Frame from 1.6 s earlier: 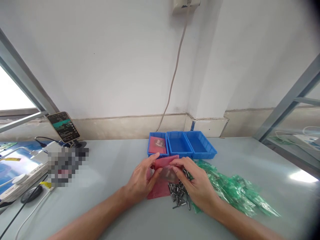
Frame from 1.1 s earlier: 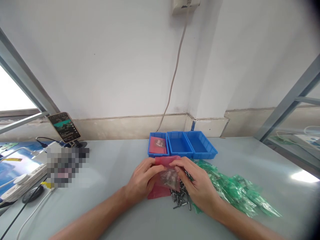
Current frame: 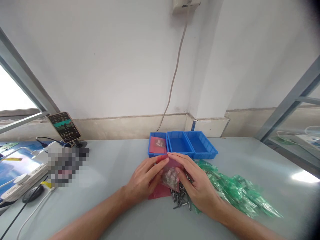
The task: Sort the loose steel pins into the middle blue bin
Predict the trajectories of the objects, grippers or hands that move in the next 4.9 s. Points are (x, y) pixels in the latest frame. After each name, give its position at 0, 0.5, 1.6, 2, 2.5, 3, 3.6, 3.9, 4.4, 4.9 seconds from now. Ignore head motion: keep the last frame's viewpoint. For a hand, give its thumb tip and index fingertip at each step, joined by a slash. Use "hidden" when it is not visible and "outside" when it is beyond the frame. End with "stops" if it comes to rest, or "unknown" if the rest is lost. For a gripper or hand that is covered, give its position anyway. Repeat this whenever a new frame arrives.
pink plastic bag of steel pins: (170, 173) (171, 174) (169, 168) (167, 170) (168, 169) (168, 168) stops
left hand: (160, 171)/(167, 160) (161, 174)/(167, 158) (167, 178)/(163, 153) (160, 173)/(154, 153) (164, 171)/(162, 173) (163, 172)/(165, 170) (161, 171)/(164, 169) (161, 171)/(163, 170) (160, 169)/(163, 170) (163, 173)/(164, 172)
right hand: (179, 168)/(168, 156) (178, 171)/(168, 156) (178, 167)/(171, 167) (178, 168)/(171, 168) (180, 168)/(170, 169) (180, 168)/(170, 169) (179, 168)/(180, 163) (176, 168)/(174, 161) (174, 168)/(173, 174) (174, 168)/(174, 176)

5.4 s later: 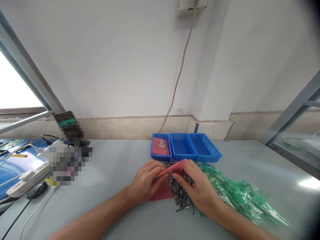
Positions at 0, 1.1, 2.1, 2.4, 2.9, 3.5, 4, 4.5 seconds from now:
left hand: (166, 175)/(170, 174) (165, 175)/(169, 173) (160, 171)/(169, 159) (161, 167)/(165, 167) (165, 174)/(168, 175) (166, 175)/(164, 180) (164, 175)/(168, 177) (157, 171)/(169, 161)
right hand: (176, 172)/(171, 173) (176, 172)/(170, 171) (181, 164)/(179, 166) (182, 168)/(175, 168) (179, 165)/(178, 170) (179, 164)/(181, 163) (178, 164)/(179, 169) (181, 164)/(178, 170)

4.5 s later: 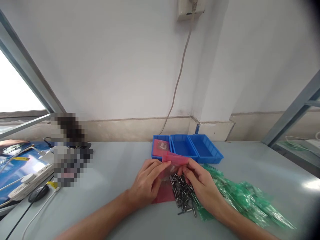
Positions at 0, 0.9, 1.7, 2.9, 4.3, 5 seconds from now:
pink plastic bag of steel pins: (174, 165) (172, 170) (179, 173) (162, 148) stops
left hand: (158, 173)/(170, 163) (162, 171)/(167, 170) (164, 176)/(171, 172) (163, 168)/(169, 157) (159, 166)/(168, 158) (159, 167)/(168, 158)
right hand: (182, 166)/(179, 172) (182, 168)/(175, 169) (184, 160)/(181, 164) (183, 167)/(176, 165) (174, 179)/(170, 181) (172, 185)/(164, 180)

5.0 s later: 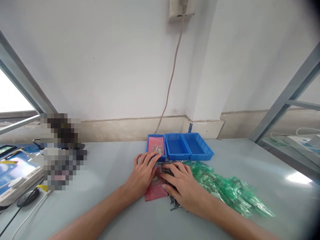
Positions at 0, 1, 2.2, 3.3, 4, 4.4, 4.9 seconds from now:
pink plastic bag of steel pins: (157, 185) (155, 183) (157, 184) (166, 168) (171, 176) (172, 175) (166, 175)
left hand: (153, 165)/(161, 156) (149, 161)/(155, 158) (157, 169)/(156, 168) (159, 171)/(161, 171) (158, 174)/(158, 158) (159, 175)/(167, 168) (155, 171)/(161, 171)
right hand: (165, 183)/(158, 178) (164, 184)/(159, 184) (168, 179)/(160, 179) (173, 164)/(172, 169) (175, 164)/(173, 168) (176, 162)/(174, 166) (175, 166)/(167, 163)

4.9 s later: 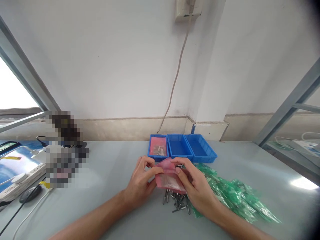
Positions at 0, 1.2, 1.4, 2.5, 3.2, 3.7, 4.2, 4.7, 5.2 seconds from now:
pink plastic bag of steel pins: (170, 176) (172, 175) (172, 173) (170, 172) (170, 168) (169, 164) (167, 165) (169, 168) (170, 167)
left hand: (158, 171)/(164, 172) (162, 177)/(167, 177) (161, 177)/(168, 173) (161, 174)/(169, 170) (158, 172)/(167, 168) (158, 172)/(164, 158) (160, 173)/(160, 154) (161, 175)/(165, 159) (162, 176)/(171, 167)
right hand: (178, 168)/(170, 164) (177, 164)/(174, 169) (181, 164)/(173, 167) (179, 166)/(171, 167) (178, 167)/(171, 167) (176, 167)/(173, 172) (173, 170)/(173, 172) (172, 170)/(179, 177) (177, 165)/(175, 174)

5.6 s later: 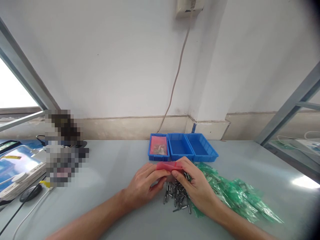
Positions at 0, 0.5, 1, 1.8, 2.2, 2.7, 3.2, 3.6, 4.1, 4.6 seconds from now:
left hand: (165, 178)/(169, 174) (161, 178)/(169, 174) (161, 177)/(169, 174) (158, 174)/(156, 174) (162, 169)/(160, 172) (165, 173)/(166, 173) (165, 174)/(166, 172) (164, 175)/(167, 175) (165, 176)/(168, 172) (164, 173)/(166, 169)
right hand: (174, 169)/(170, 174) (174, 168)/(174, 176) (175, 169)/(178, 178) (171, 173)/(174, 179) (172, 171)/(174, 176) (172, 173)/(175, 180) (170, 174)/(167, 176) (171, 173)/(172, 181) (171, 171)/(174, 178) (172, 170)/(173, 177)

